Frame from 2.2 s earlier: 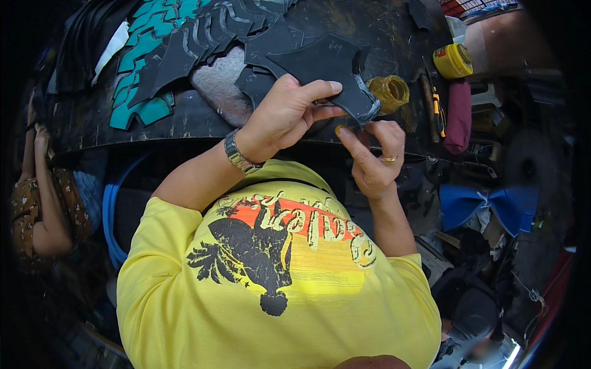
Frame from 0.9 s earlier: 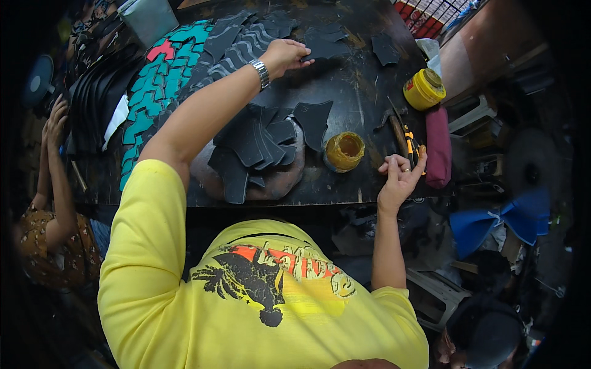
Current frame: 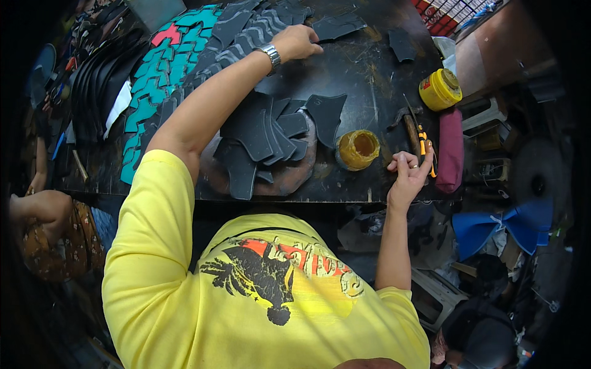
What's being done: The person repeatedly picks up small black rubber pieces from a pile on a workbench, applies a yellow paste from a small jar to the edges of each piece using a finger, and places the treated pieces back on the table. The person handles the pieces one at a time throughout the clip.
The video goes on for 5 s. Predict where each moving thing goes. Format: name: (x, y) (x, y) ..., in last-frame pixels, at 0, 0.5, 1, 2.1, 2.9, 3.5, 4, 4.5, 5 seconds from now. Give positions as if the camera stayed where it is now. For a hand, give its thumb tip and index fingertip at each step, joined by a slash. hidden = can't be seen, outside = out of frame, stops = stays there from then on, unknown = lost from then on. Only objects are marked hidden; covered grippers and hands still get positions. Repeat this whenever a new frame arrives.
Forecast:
black rubber piece: (326, 115) (334, 105) (265, 128) (299, 144) (311, 206) (306, 210) (305, 194) (305, 193) (299, 180)
left hand: (322, 52)/(313, 40) (335, 105)/(329, 82) (267, 128)/(241, 72) (301, 134)/(304, 117) (315, 202)/(328, 186) (311, 208)/(334, 180) (311, 183)/(328, 162) (310, 176)/(325, 163) (305, 166)/(321, 154)
right hand: (401, 156)/(427, 144) (408, 154)/(395, 143) (353, 144)/(367, 139) (361, 179)/(401, 135) (361, 184)/(387, 138) (357, 178)/(343, 165) (371, 177)/(365, 165) (355, 177)/(343, 158) (339, 192)/(330, 183)

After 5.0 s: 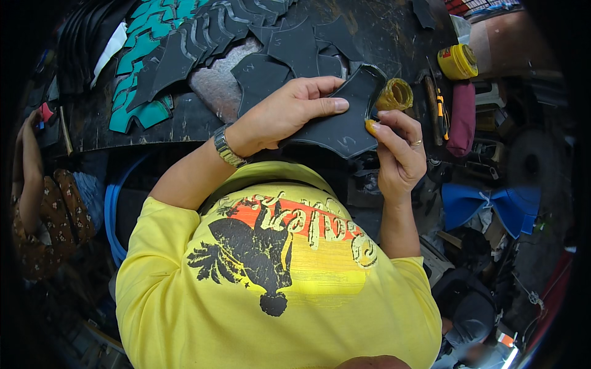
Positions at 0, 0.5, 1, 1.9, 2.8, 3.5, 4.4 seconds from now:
black rubber piece: (340, 118) (329, 68) (341, 14) (417, 18) (419, 20) (415, 16) (420, 15)
left hand: (346, 104)/(358, 95) (328, 56)/(338, 45) (332, 4)/outside (405, 10)/(404, 6) (388, 13)/(385, 9) (396, 27)/(392, 12) (388, 14)/(387, 6)
right hand: (372, 137)/(372, 124) (424, 131)/(444, 116) (418, 119)/(436, 108) stops

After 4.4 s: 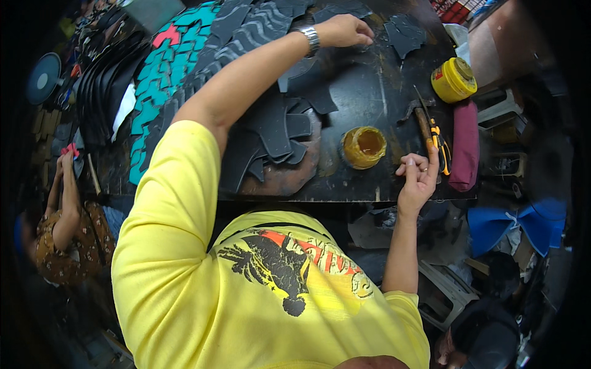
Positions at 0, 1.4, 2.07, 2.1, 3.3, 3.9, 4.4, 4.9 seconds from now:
black rubber piece: (314, 89) (305, 179) (306, 201) (304, 201) (307, 183) (299, 163) (354, 135) (391, 44)
left hand: (370, 44)/(369, 34) (311, 172)/(320, 160) (312, 186)/(330, 161) (311, 184)/(329, 161) (312, 159)/(328, 144) (300, 139)/(308, 117) (331, 142)/(337, 128) (380, 48)/(377, 45)
right hand: (409, 160)/(429, 143) (401, 163)/(386, 148) (363, 175)/(346, 160) (365, 176)/(349, 161) (342, 195)/(327, 181) (347, 210)/(390, 172) (368, 177)/(416, 134) (406, 153)/(436, 139)

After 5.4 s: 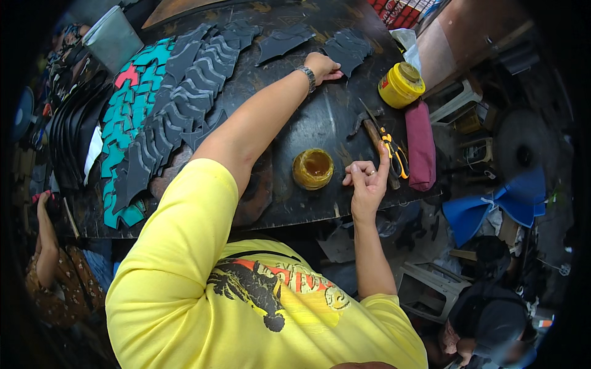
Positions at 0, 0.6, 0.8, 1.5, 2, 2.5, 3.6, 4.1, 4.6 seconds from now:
black rubber piece: (344, 55) (331, 61) stops
black rubber piece: (199, 164) (199, 164) (199, 164) (223, 163) (216, 217) (252, 241) (256, 240) (253, 236) (254, 227)
left hand: (339, 63)/(337, 64) (261, 102)/(263, 80) (214, 151)/(211, 126) (233, 153)/(247, 147) (238, 184)/(250, 166) (272, 220)/(281, 199) (266, 209)/(277, 192) (262, 203)/(277, 186) (261, 196)/(274, 183)
right hand: (354, 167)/(380, 144) (360, 159)/(383, 138) (361, 156)/(383, 136) (315, 164)/(325, 151) (337, 159)/(339, 141) (322, 209)/(299, 202) (311, 209)/(289, 196) (303, 221)/(282, 211) (296, 236)/(282, 235)

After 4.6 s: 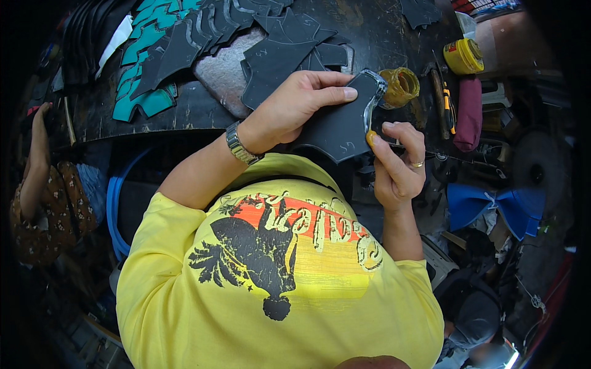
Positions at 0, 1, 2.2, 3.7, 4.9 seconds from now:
black rubber piece: (339, 123) (406, 20) (417, 13) stops
black rubber piece: (271, 66) (271, 66) hidden (320, 75) (314, 137)
left hand: (352, 93)/(361, 88) (393, 18)/(389, 5) (394, 21)/(391, 10) (311, 83)/(306, 53) (327, 123)/(337, 102)
right hand: (370, 148)/(369, 138) (430, 116)/(468, 106) (418, 108)/(443, 98) (374, 101)/(400, 61) (366, 114)/(354, 98)

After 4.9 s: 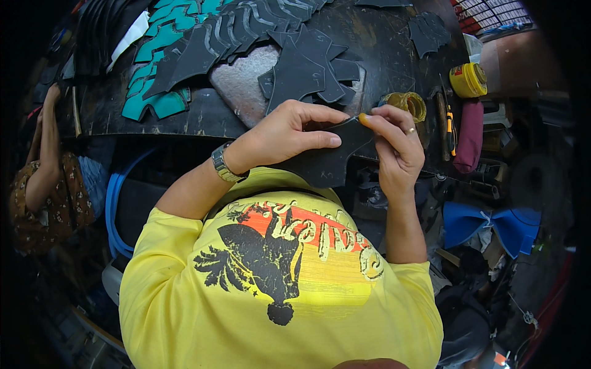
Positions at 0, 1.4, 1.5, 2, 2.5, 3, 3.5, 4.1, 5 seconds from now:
black rubber piece: (325, 155) (334, 140) (334, 138) (337, 102) (414, 41) (418, 45) (423, 45) stops
black rubber piece: (295, 76) (295, 76) (295, 76) (295, 76) (295, 76) (295, 76) (295, 76) (292, 84) (313, 76)
left hand: (338, 142)/(348, 121) (342, 117)/(352, 102) (344, 116)/(355, 102) (337, 79)/(344, 65) (406, 26)/(403, 24) (405, 39)/(405, 33) (374, 18)/(376, 7) (283, 86)/(299, 58) (294, 65)/(288, 52)
right hand: (374, 135)/(365, 120) (362, 157)/(359, 142) (364, 158)/(360, 148) (405, 157)/(419, 144) (418, 144)/(443, 134) (410, 144)/(437, 134) (417, 137)/(442, 125) (459, 102)/(433, 94) (428, 135)/(428, 119)

